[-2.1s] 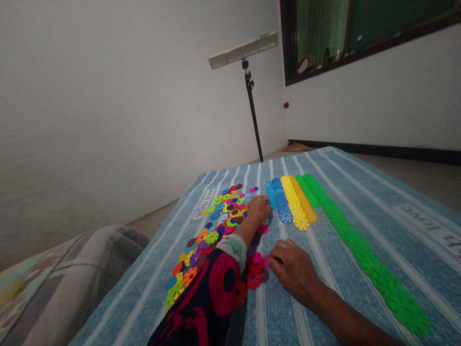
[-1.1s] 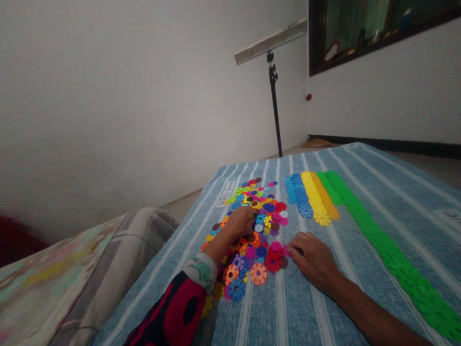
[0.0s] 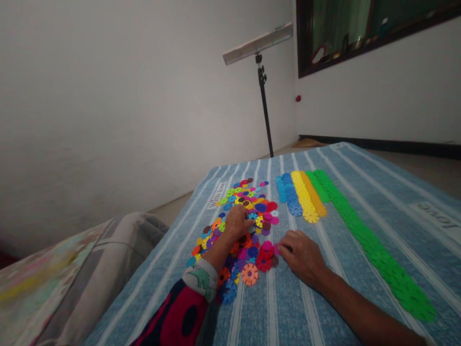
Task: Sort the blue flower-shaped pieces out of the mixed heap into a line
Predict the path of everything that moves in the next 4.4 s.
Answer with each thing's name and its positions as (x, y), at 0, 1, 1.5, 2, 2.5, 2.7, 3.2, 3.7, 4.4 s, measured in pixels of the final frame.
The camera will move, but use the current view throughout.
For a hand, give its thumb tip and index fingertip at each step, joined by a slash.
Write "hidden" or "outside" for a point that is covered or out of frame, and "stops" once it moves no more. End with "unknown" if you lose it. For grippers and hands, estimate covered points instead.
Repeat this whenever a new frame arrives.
sky-blue flower piece: (253, 217) (289, 213) (286, 206) (282, 198) stops
blue flower piece: hidden hidden hidden hidden hidden hidden (231, 198) (287, 214) (296, 215)
left hand: (250, 221)/(248, 221) (281, 211)/(283, 217) (286, 212)/(291, 207) (279, 221)/(279, 219) (230, 207)/(234, 204) (231, 207)/(234, 203) (229, 204)/(230, 203) (282, 208)/(287, 208) (291, 218)/(290, 216)

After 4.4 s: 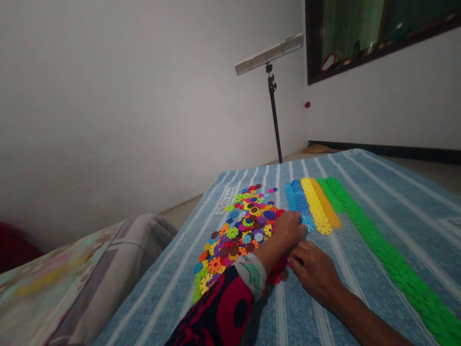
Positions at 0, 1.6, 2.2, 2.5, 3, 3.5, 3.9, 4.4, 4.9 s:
blue flower piece: hidden hidden (256, 196) (274, 207) (308, 222) (308, 223) (314, 221) stops
left hand: (302, 227)/(300, 225) (260, 205)/(264, 203) (253, 201)/(255, 202) (270, 204)/(271, 207) (302, 216)/(304, 218) (305, 216)/(308, 214) (322, 231)/(317, 217) (314, 228)/(316, 219) (313, 227)/(313, 217)

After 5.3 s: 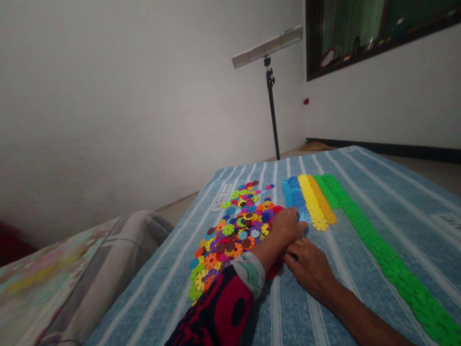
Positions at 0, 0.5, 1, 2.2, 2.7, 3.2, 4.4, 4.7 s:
light blue flower piece: hidden hidden hidden (228, 215) (233, 208) (238, 201) (299, 227) (292, 235)
left hand: (305, 224)/(299, 217) (261, 208)/(263, 207) (251, 214)/(254, 210) unknown

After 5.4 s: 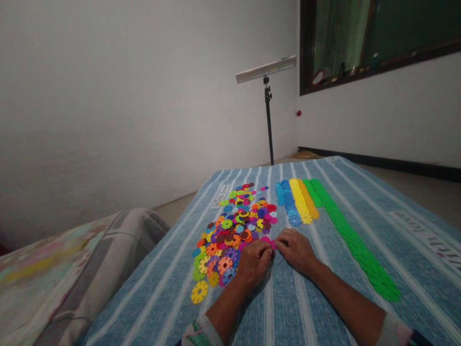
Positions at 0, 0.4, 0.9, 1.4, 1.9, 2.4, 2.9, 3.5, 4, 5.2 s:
left hand: (269, 250)/(273, 259) (272, 257)/(275, 263) (276, 267)/(279, 269) (279, 267)/(280, 271) (278, 265)/(280, 270) (254, 250)/(257, 252) (229, 264)/(234, 262) (215, 253)/(219, 252) (231, 263)/(232, 262) (230, 263)/(233, 260)
right hand: (277, 241)/(278, 248) (278, 242)/(279, 249) (278, 243)/(281, 251) (279, 243)/(282, 251) (280, 244)/(282, 252) (280, 247)/(283, 255) (280, 246)/(283, 254) (280, 247)/(283, 256) (280, 248)/(284, 256) (267, 254)/(267, 259)

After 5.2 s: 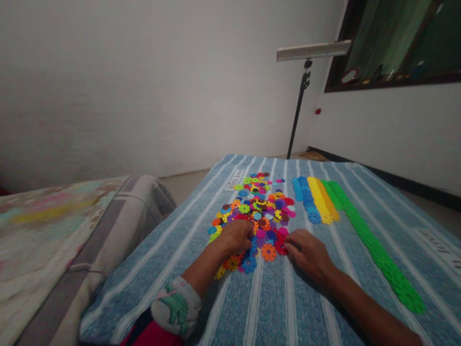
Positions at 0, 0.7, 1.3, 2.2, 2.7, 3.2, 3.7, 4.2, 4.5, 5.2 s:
sky-blue flower piece: hidden hidden (251, 246) (298, 196) (297, 192) (298, 197) stops
blue flower piece: (249, 263) (249, 263) (249, 263) (249, 263) (249, 263) (249, 263) (249, 263) (249, 263) (259, 261) (313, 217)
left hand: (246, 245)/(249, 243) (217, 236)/(215, 237) (215, 244)/(213, 243) (217, 235)/(214, 238) (217, 234)/(216, 237) (219, 233)/(218, 236) stops
right hand: (286, 243)/(284, 248) (245, 257)/(248, 239) (253, 254)/(251, 243) (300, 198)/(292, 197) (302, 193)/(295, 191) (314, 213)/(307, 214) (285, 229)/(282, 229) (255, 270)/(254, 256) (259, 262)/(257, 263) (316, 214)/(312, 217)

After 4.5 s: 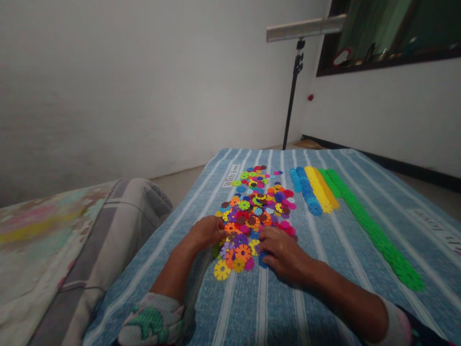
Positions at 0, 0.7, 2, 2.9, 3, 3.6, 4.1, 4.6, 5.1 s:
blue flower piece: (264, 259) (313, 208) stops
darker blue flower piece: hidden hidden (255, 232) (254, 231) (263, 221) (315, 210) (316, 216) stops
left hand: (224, 234)/(222, 235) (223, 233)/(221, 236) (225, 234)/(224, 233) (226, 233)/(224, 234) (226, 233)/(224, 234) (226, 232)/(224, 234) (227, 235)/(225, 235) (227, 238)/(230, 237) (226, 238)/(231, 238)
right hand: (263, 258)/(261, 259) (315, 205)/(311, 207) (254, 237)/(258, 233) (260, 224)/(258, 229) (270, 215)/(267, 219) (319, 205)/(316, 208) (256, 234)/(252, 225) (244, 260)/(241, 245) (245, 257)/(244, 242)

